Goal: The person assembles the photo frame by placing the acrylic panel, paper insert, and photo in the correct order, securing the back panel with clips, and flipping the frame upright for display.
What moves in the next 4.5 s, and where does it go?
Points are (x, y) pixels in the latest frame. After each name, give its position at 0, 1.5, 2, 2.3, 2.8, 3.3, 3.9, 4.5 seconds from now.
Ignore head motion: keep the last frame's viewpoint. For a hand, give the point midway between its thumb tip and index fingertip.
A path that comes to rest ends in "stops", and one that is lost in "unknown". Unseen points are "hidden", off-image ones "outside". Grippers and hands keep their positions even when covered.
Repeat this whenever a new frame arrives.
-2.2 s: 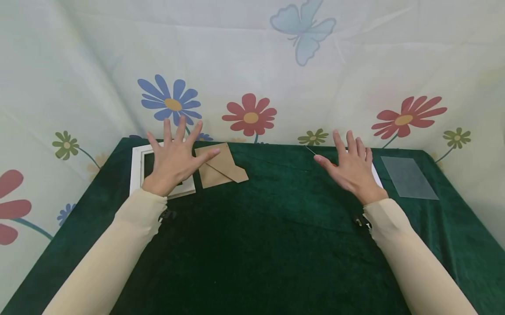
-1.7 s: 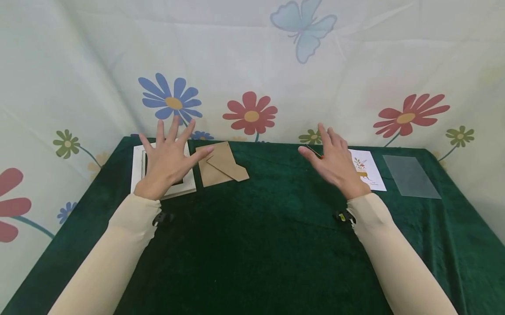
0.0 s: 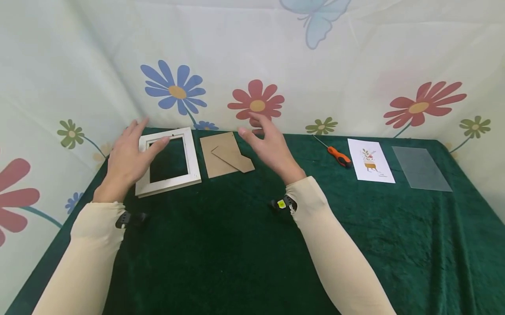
left hand: (154, 128) (130, 137) (131, 145) (132, 149) (136, 153) stops
right hand: (240, 123) (195, 132) (188, 147) (187, 151) (189, 155) (187, 155) (187, 153) (189, 151)

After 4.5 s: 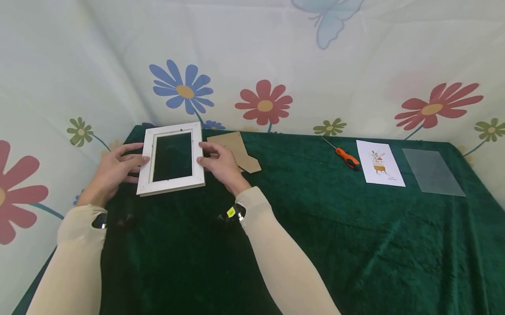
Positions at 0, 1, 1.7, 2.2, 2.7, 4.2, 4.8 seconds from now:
white picture frame: (172, 157) (189, 149) (213, 146) (235, 150) (253, 153) (285, 157) (291, 162)
left hand: (145, 149) (160, 142) (183, 140) (204, 141) (222, 143) (255, 147) (261, 152)
right hand: (196, 151) (212, 141) (235, 142) (257, 147) (274, 152) (304, 154) (309, 158)

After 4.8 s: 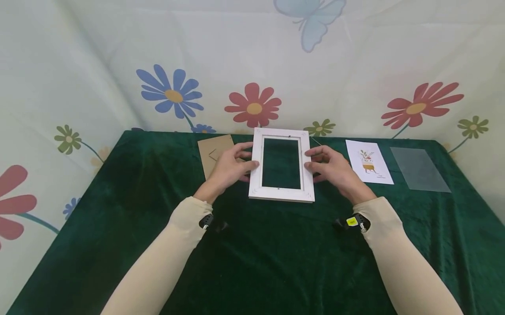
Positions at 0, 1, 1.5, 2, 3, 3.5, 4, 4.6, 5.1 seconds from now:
white picture frame: (282, 164) (283, 175) stops
left hand: (252, 154) (253, 164) (254, 166) (255, 168) (256, 173) stops
right hand: (299, 159) (300, 170) (301, 172) (301, 172) (302, 174) (305, 170) (334, 149) (362, 143) (370, 146)

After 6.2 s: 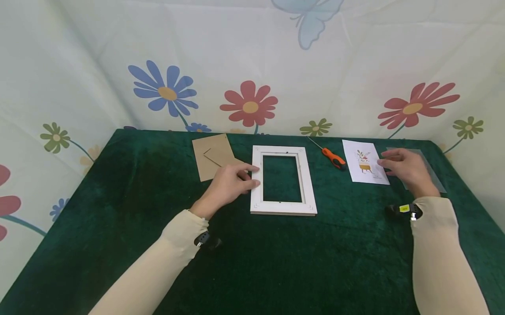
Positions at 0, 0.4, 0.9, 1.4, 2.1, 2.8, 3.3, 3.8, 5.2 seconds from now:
right hand: (373, 157) (370, 161) (370, 162) (373, 161) (376, 157) (404, 156) (420, 164) (420, 169) (435, 160)

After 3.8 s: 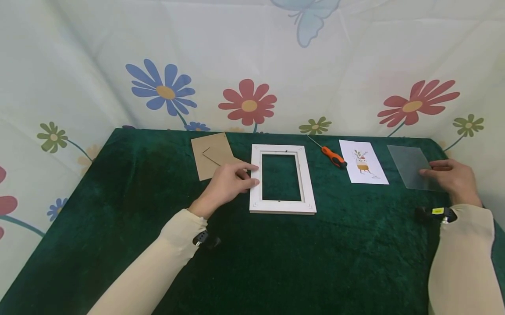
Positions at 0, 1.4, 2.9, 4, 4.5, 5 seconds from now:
clear acrylic panel: (416, 168) (421, 163) (388, 154) (344, 156) (333, 159) (324, 160)
right hand: (420, 167) (435, 159) (391, 139) (350, 135) (338, 139) (328, 143)

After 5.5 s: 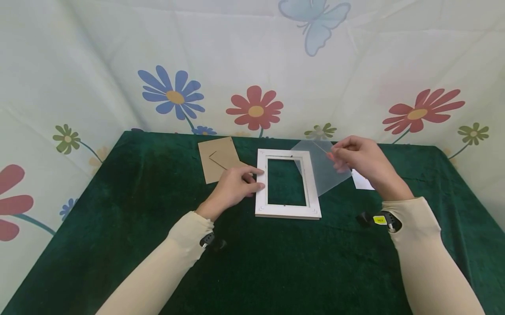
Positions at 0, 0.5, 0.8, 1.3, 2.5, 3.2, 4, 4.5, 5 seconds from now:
clear acrylic panel: (320, 165) (308, 166) (301, 168) (292, 168) (286, 175) (286, 177) stops
right hand: (325, 149) (314, 150) (308, 152) (301, 157) (295, 166) (297, 170) (298, 176) stops

